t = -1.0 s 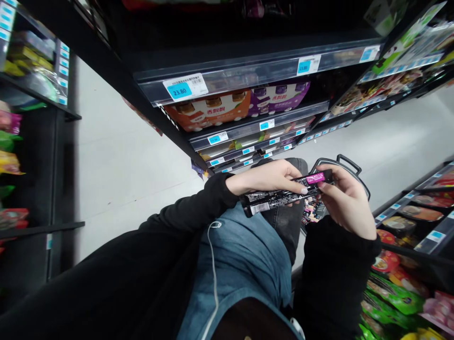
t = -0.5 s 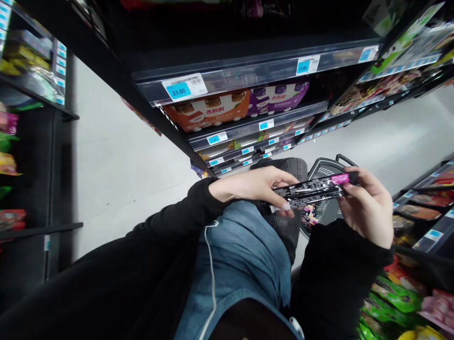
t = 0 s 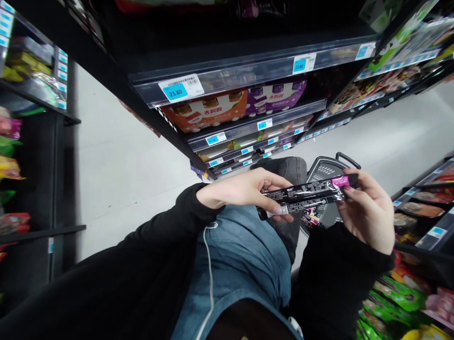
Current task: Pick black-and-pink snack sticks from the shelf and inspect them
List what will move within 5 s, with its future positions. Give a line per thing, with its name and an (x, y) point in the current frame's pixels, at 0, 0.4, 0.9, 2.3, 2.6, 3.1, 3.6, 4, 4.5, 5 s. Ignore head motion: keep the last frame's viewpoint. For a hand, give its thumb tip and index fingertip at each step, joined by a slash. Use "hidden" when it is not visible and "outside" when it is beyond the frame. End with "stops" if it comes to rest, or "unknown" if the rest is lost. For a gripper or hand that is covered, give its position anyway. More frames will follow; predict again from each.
black-and-pink snack stick: (308, 195) (308, 199) (305, 200) (335, 206) (318, 193) (312, 193) (317, 202) (307, 193) (306, 190) (290, 214)
left hand: (286, 216)/(303, 205) (283, 226)/(309, 206) (281, 232)/(311, 210) (287, 211)/(301, 207) (287, 199)/(298, 189) (275, 192)/(290, 187) (281, 200)/(291, 185) (284, 189)/(286, 173) (285, 183)/(282, 159) (301, 221)/(286, 215)
right hand: (344, 186)/(347, 172) (347, 184)/(345, 172) (346, 183)/(341, 172) (404, 209)/(407, 203) (358, 188)/(374, 173) (352, 190)/(365, 180) (365, 222)/(380, 224) (335, 214)/(351, 207) (330, 203)/(341, 197) (308, 199)/(316, 185)

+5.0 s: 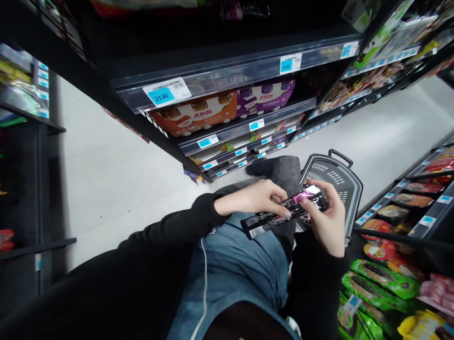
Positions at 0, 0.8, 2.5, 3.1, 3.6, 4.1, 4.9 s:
black-and-pink snack stick: (284, 213) (298, 205) hidden hidden hidden hidden hidden
black-and-pink snack stick: (245, 9) hidden outside outside outside (335, 112) (324, 199)
left hand: (294, 220)/(280, 215) (278, 233)/(282, 223) (236, 20)/outside (240, 25)/(232, 15) (238, 10)/(236, 18) (300, 139)/(298, 134) (300, 209)/(310, 202)
right hand: (301, 197)/(307, 183) (329, 184)/(324, 182) unknown

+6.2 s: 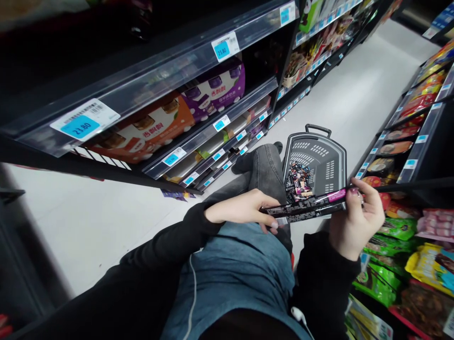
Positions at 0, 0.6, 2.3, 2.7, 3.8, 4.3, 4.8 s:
black-and-pink snack stick: (140, 23) (140, 23) (129, 11) outside (283, 171) (282, 177) (287, 182)
left hand: (281, 231)/(283, 227) (285, 233)/(283, 227) (155, 29)/(145, 15) outside (262, 193)/(266, 171) (281, 217)/(280, 201) (281, 219)/(285, 213)
right hand: (349, 187)/(353, 181) (354, 212)/(341, 188) unknown

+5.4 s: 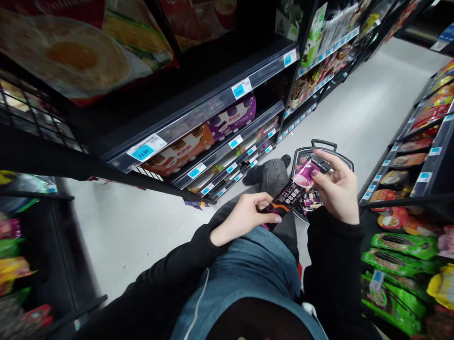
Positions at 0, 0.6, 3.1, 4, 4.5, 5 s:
black-and-pink snack stick: (292, 192) (309, 207) hidden hidden hidden hidden
red plastic stool: (300, 270) (300, 270) (271, 257) (267, 267) (274, 277) (275, 283)
left hand: (284, 220)/(273, 213) (284, 230)/(291, 227) (196, 117)/(196, 97) (191, 125)/(190, 101) unknown
right hand: (312, 172)/(315, 151) (338, 192)/(347, 181) (268, 238)/(278, 251) (267, 255)/(286, 273) (279, 280)/(290, 296) (264, 276)/(277, 285)

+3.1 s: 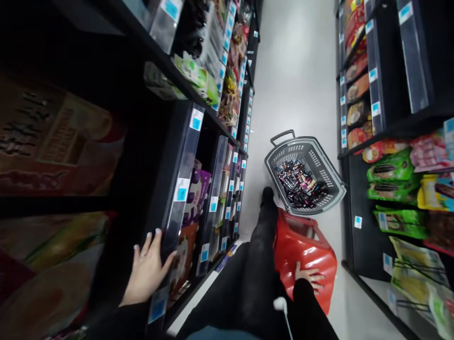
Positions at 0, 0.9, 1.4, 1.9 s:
red plastic stool: (305, 260) (307, 267) (317, 267) (320, 272)
right hand: (294, 258)/(307, 259) (301, 266)/(321, 270) (320, 277)/(334, 279) (309, 281)/(321, 278)

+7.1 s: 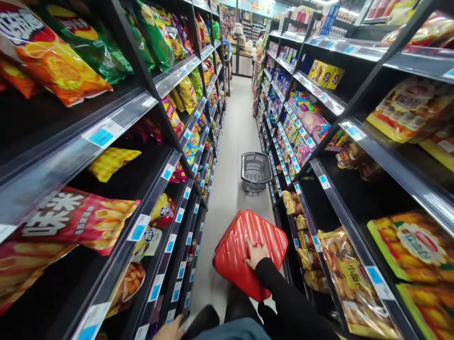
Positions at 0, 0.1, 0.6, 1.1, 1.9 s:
red plastic stool: (250, 251) (249, 246) (244, 219) (239, 206) (238, 201)
right hand: (246, 261)/(248, 238) (245, 255)/(246, 234) (238, 224)/(239, 210) (235, 208)/(239, 201) (240, 209)/(234, 204)

